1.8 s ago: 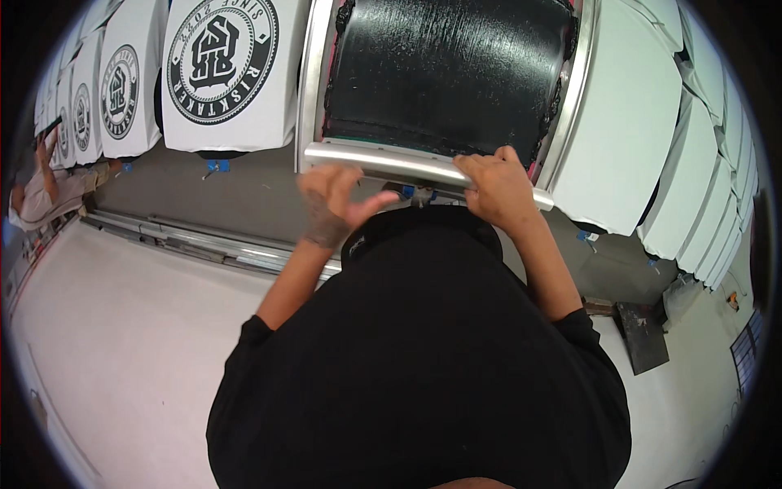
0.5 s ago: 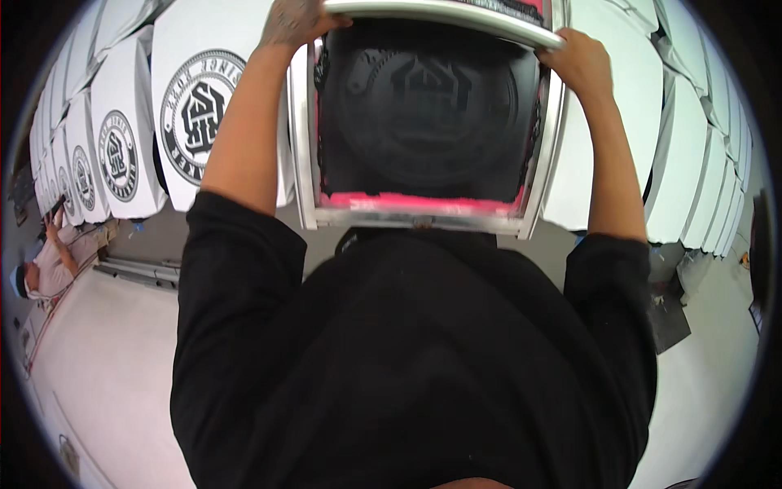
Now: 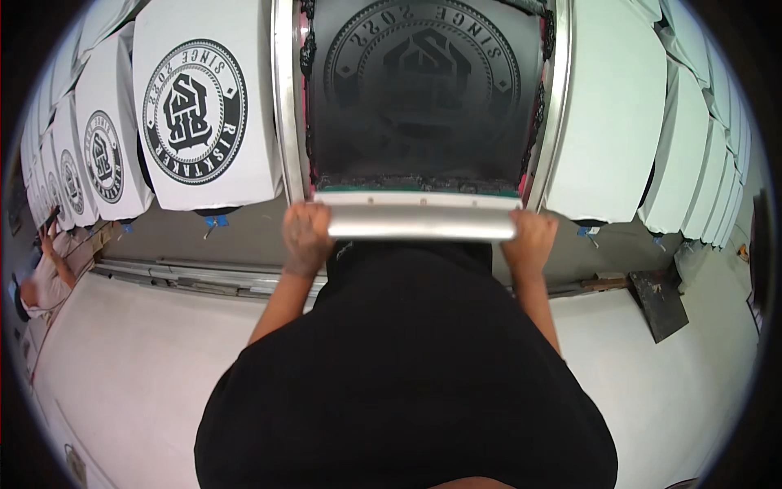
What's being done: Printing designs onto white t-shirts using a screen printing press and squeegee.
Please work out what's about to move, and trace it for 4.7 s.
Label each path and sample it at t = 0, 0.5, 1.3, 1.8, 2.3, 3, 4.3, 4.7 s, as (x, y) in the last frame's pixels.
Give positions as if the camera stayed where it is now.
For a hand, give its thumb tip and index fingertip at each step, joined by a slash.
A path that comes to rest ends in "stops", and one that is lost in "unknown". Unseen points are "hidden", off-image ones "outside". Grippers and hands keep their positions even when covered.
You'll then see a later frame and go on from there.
aluminum-handled squeegee: (422, 216) outside outside (423, 73) (431, 149) (434, 41) (435, 38) (429, 60)
aluminum printing screen with pink mesh: (425, 79) (425, 79) (425, 79) (424, 71) (424, 56) (423, 68) stops
left hand: (323, 218)/(323, 206) outside (403, 222)/(388, 235) (429, 233)/(411, 236) (426, 228)/(416, 235) (351, 78)/(314, 32) (323, 40)/(323, 30) (324, 67)/(311, 52)
right hand: (513, 218)/(514, 212) (543, 30)/(553, 22) outside (499, 91)/(485, 77) (491, 178)/(484, 156) (496, 64)/(480, 39) (547, 72)/(548, 56) (552, 99)/(557, 81)

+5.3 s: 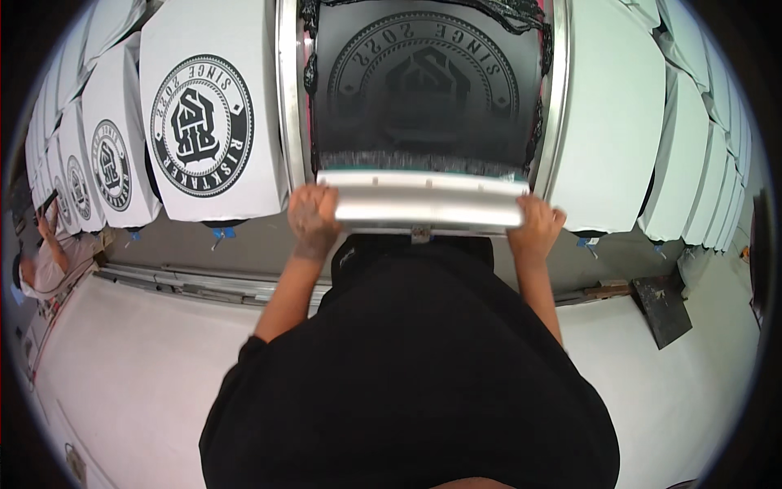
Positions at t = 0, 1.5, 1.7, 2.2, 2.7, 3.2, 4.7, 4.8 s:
aluminum-handled squeegee: (428, 199) outside (426, 107) (433, 167) (542, 114) (645, 177) (620, 183) (617, 195)
aluminum printing screen with pink mesh: (425, 86) (423, 82) (425, 78) (425, 78) (423, 85) (554, 106) stops
left hand: (332, 196)/(334, 190) (426, 247)/(413, 248) (429, 247)/(410, 246) (415, 235)/(400, 232) (287, 195)/(296, 216) (440, 181)/(429, 196) (570, 253)/(562, 247) (572, 253)/(563, 247)
right hand: (523, 210)/(522, 199) (486, 19)/(482, 5) (490, 125)/(476, 106) (490, 199)/(491, 179) (559, 128)/(545, 130) (649, 193)/(637, 187) (647, 197)/(644, 181) (645, 211)/(640, 195)

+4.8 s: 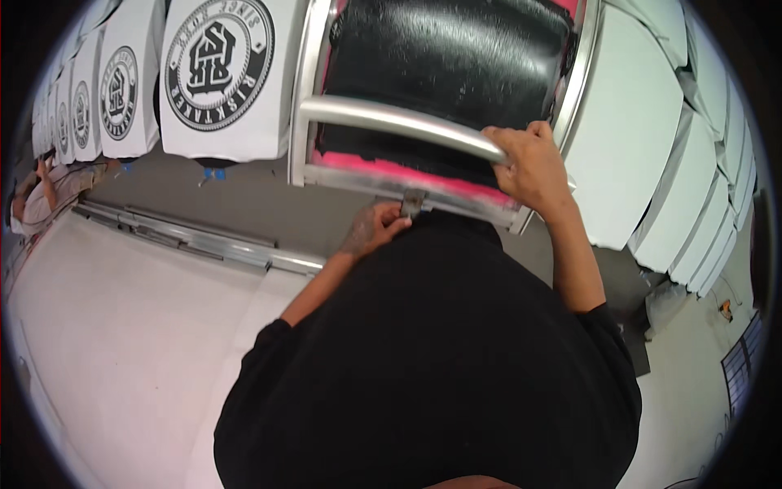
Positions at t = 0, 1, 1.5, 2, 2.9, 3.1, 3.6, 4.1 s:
aluminum-handled squeegee: (437, 131) (420, 189) outside (421, 198) outside outside outside (426, 163)
aluminum printing screen with pink mesh: (442, 64) (450, 68) (450, 68) (450, 68) (450, 68) (450, 68) (446, 63) (454, 52)
left hand: (409, 221)/(404, 215) (325, 165)/(331, 157) outside (326, 181)/(329, 169) outside outside (411, 219)/(399, 230) (422, 222)/(405, 220)
right hand: (505, 162)/(489, 135) (509, 221)/(510, 213) (570, 52)/(586, 49) (509, 228)/(512, 216) (584, 29)/(593, 25) (581, 28)/(589, 19) outside (479, 198)/(471, 181)

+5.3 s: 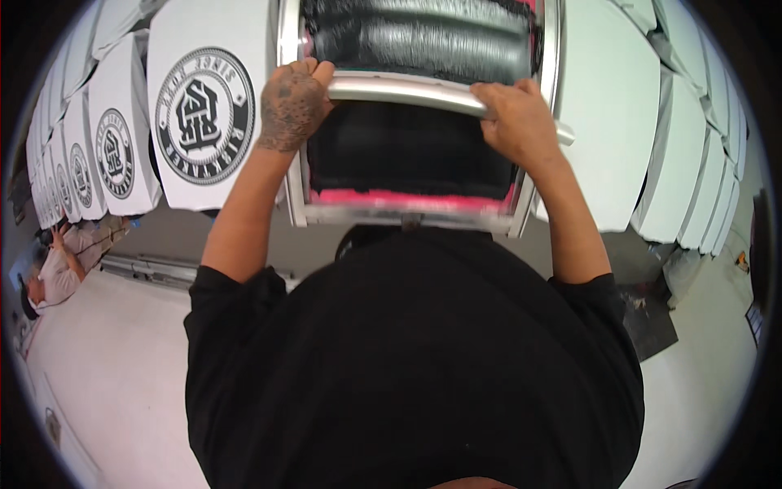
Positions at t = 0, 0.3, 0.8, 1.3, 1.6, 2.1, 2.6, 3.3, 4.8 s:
aluminum-handled squeegee: (437, 95) (418, 190) (414, 219) outside (419, 154) (417, 198) outside outside (536, 110)
left hand: (332, 100)/(326, 69) (326, 191)/(313, 171) (325, 215)/(327, 208) outside (309, 152)/(309, 141) (325, 200)/(327, 189) outside (389, 225)/(384, 220) (285, 180)/(290, 195)
right hand: (487, 114)/(478, 91) (527, 207)/(521, 190) (504, 231)/(500, 220) (535, 31)/(551, 23) (529, 176)/(530, 153) (506, 206)/(507, 198) (537, 29)/(547, 19) outside (551, 121)/(538, 124)

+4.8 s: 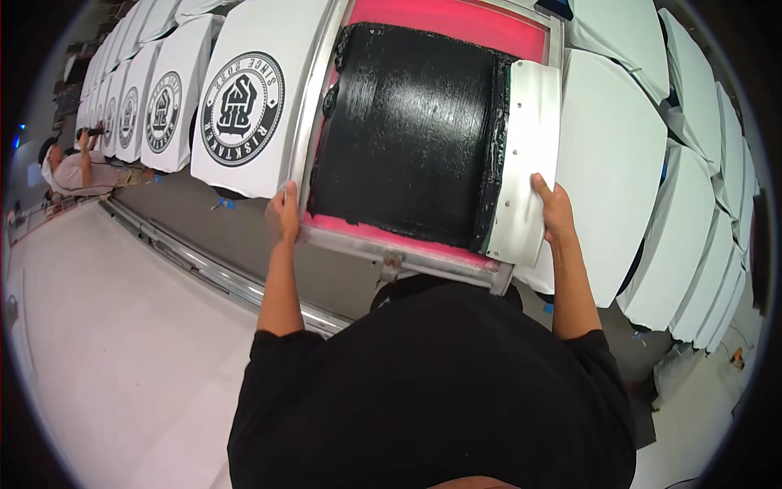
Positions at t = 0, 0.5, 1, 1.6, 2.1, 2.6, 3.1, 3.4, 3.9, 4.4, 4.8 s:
aluminum-handled squeegee: (525, 163) (623, 244) (646, 235) (624, 131) (599, 248) (568, 288) (569, 298) (619, 167) (582, 286) (585, 261) (629, 129)
aluminum printing screen with pink mesh: (422, 125) (538, 167) (560, 171) (557, 169) (558, 178) (569, 187) stops
left hand: (289, 182)/(291, 199) (411, 207)/(399, 219) (471, 234)/(456, 236) (539, 321)/(531, 317) (546, 321)/(536, 312) (512, 281)/(522, 257) (512, 278)/(521, 272) (573, 128)/(580, 128) (507, 263)/(517, 254) (527, 234)/(532, 235) (572, 103)/(563, 77)
right hand: (537, 173)/(528, 178) (630, 257)/(618, 253) (649, 249)/(639, 245) (641, 161)/(643, 149) (626, 267)/(622, 250) (609, 306)/(611, 292) (608, 313)/(612, 306) (654, 203)/(658, 195) (628, 306)/(632, 295) (626, 282)/(629, 278) (664, 177)/(671, 168)

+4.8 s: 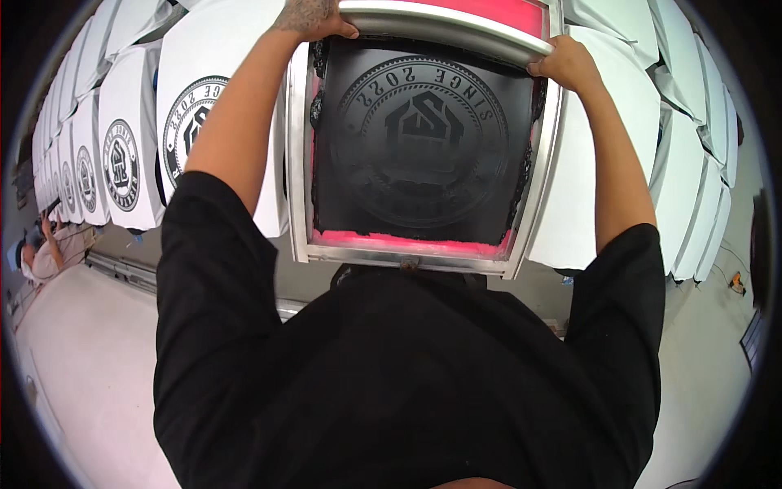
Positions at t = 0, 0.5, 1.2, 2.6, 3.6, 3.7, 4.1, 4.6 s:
aluminum-handled squeegee: (445, 23) (437, 5) (412, 174) (419, 205) (439, 38) (449, 39) (411, 261) (426, 145)
left hand: (345, 34)/(329, 12) (372, 59)/(354, 48) (416, 275)/(399, 282) (319, 202)/(308, 185) (349, 39)/(344, 25) (363, 43)/(356, 18) (323, 253)/(323, 241) (322, 138)/(325, 128)
right hand: (536, 65)/(550, 53) (529, 42)/(539, 21) (478, 191)/(467, 172) (530, 222)/(529, 203) (535, 82)/(548, 72) (537, 77)/(552, 65) (498, 268)/(500, 258) (526, 172)/(525, 159)

